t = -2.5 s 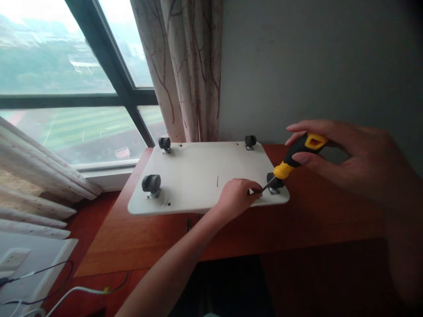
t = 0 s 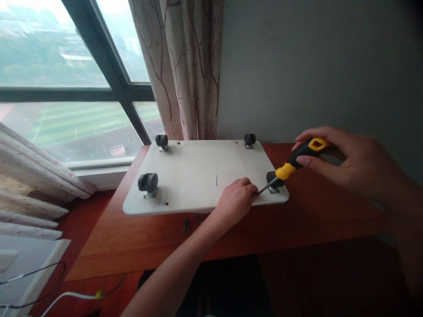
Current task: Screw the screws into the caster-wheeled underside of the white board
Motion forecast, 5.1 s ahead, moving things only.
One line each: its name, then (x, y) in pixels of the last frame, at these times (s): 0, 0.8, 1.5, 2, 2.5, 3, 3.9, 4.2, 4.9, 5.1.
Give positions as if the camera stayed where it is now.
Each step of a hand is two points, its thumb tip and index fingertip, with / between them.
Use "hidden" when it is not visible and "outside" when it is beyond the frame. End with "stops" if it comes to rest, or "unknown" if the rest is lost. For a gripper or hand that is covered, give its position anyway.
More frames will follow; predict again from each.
yellow and black screwdriver: (292, 166) (284, 167) (285, 170) (283, 171) (283, 177) (277, 176) (279, 171) (278, 173) (278, 168) (275, 168)
dark metal screw: (255, 195) (255, 195) (257, 196) (257, 195) (254, 194) (251, 192) (251, 191) stops
left hand: (257, 196)/(256, 196) (257, 195)/(255, 197) (257, 196)/(254, 198) (244, 197)/(243, 189) (200, 208)/(202, 186) stops
right hand: (297, 159)/(296, 143) (281, 161)/(288, 152) (278, 164)/(286, 160) (276, 164)/(284, 162) (289, 175)/(280, 177) (284, 174)/(278, 179) (287, 171)/(280, 160) (284, 171)/(279, 162) (282, 162)/(275, 142) (287, 168)/(274, 138)

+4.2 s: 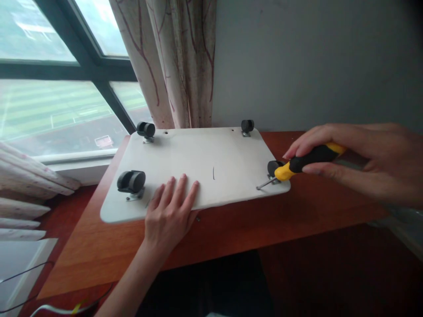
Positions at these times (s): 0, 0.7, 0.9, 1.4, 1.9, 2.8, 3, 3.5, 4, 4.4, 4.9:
yellow and black screwdriver: (293, 167) (292, 161) (290, 162) (290, 165) (296, 169) (279, 162) (274, 161) (282, 166) (292, 163) (296, 174) (287, 165)
dark metal screw: (258, 188) (257, 188) (256, 187) (255, 186) (255, 187) (253, 183) (251, 182) (251, 181) (254, 183) (257, 189) (254, 189)
right hand: (303, 166)/(294, 154) (299, 154)/(289, 129) (305, 161)/(291, 123) (359, 148)/(325, 146) (358, 139)/(325, 138) (328, 128)/(320, 163) (315, 125)/(302, 160) (338, 126)/(302, 153) (366, 123)/(325, 142) (360, 146)/(329, 174) (352, 122)/(317, 156)

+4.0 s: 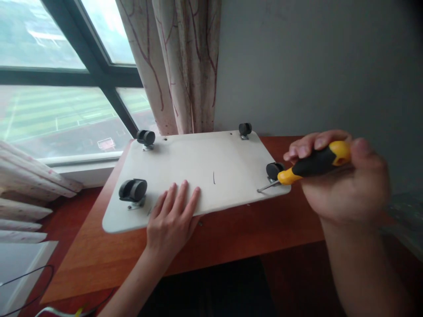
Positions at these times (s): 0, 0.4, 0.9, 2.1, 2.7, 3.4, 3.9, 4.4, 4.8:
yellow and black screwdriver: (296, 173) (301, 185) (292, 174) (299, 173) (288, 177) (290, 173) (294, 172) (299, 164) (283, 163)
left hand: (199, 212)/(199, 188) (196, 211)/(199, 187) (197, 211)/(198, 187) (196, 210)/(197, 187) (196, 210)/(198, 187) (196, 210)/(198, 188) (195, 209)/(197, 188) (199, 212)/(203, 190) (182, 237)/(196, 228)
right hand: (370, 137)/(329, 153) (364, 160)/(334, 186) (356, 136)/(321, 166) (315, 173)/(300, 159) (309, 180)/(288, 172) (289, 169)/(308, 161) (288, 166)/(304, 152) (304, 155)/(315, 141) (292, 158)/(293, 150)

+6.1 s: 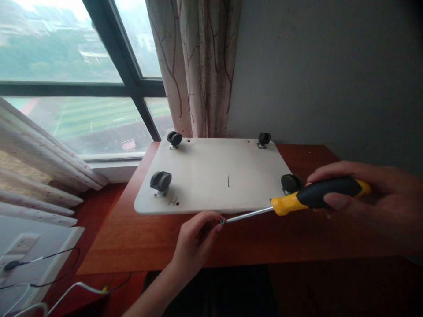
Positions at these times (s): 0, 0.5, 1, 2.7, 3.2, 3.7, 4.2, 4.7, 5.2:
yellow and black screwdriver: (299, 201) (297, 200) (298, 200) (296, 94) (269, 101) (262, 110) stops
dark metal screw: (222, 221) (223, 218) (223, 218) (261, 140) (250, 139) stops
left hand: (220, 226)/(222, 224) (220, 223)/(224, 222) (221, 223)/(223, 222) (258, 141)/(259, 142) (250, 136)/(251, 136) (246, 140)/(247, 138) (217, 195)/(214, 181) (211, 211)/(211, 190) (210, 212)/(211, 189)
right hand: (320, 195)/(311, 183) (318, 194)/(310, 182) (319, 193)/(312, 181) (313, 56)/(294, 63) (276, 77)/(269, 85) (255, 104)/(257, 101) (261, 106)/(258, 102) (263, 109)/(257, 109) (257, 110)/(261, 107)

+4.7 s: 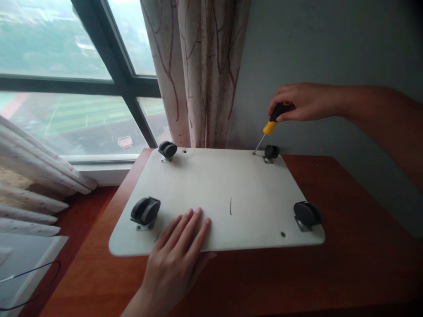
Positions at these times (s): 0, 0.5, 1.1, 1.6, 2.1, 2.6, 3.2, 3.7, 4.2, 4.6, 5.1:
right hand: (274, 120)/(266, 119) (266, 121)/(272, 117) (275, 120)/(277, 114) (275, 123)/(271, 117) (269, 125)/(266, 116) (272, 122)/(269, 114) (268, 124)/(265, 117) (271, 122)/(269, 114) unknown

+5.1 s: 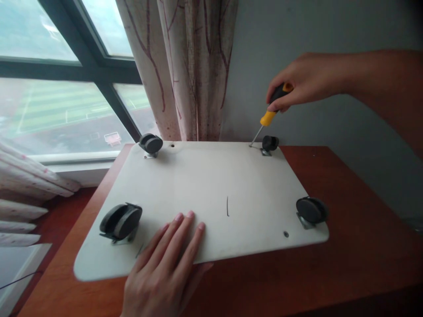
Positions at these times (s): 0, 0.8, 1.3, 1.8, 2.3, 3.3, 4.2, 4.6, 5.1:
yellow and black screwdriver: (271, 113) (272, 112) (268, 111) (270, 112) (273, 112) (277, 119) outside outside outside
left hand: (203, 257)/(204, 225) (203, 256)/(204, 227) (204, 257)/(202, 227) (204, 256)/(203, 226) (204, 257)/(204, 226) (204, 264)/(202, 231) outside/(86, 302) outside/(86, 299) outside/(75, 310)
right hand: (269, 109)/(270, 106) (267, 105)/(270, 99) (276, 110)/(263, 112) (261, 103)/(276, 98) (275, 103)/(280, 99) (273, 95)/(290, 96) (196, 312)/(194, 312) (188, 295)/(181, 291) (191, 300)/(183, 310)

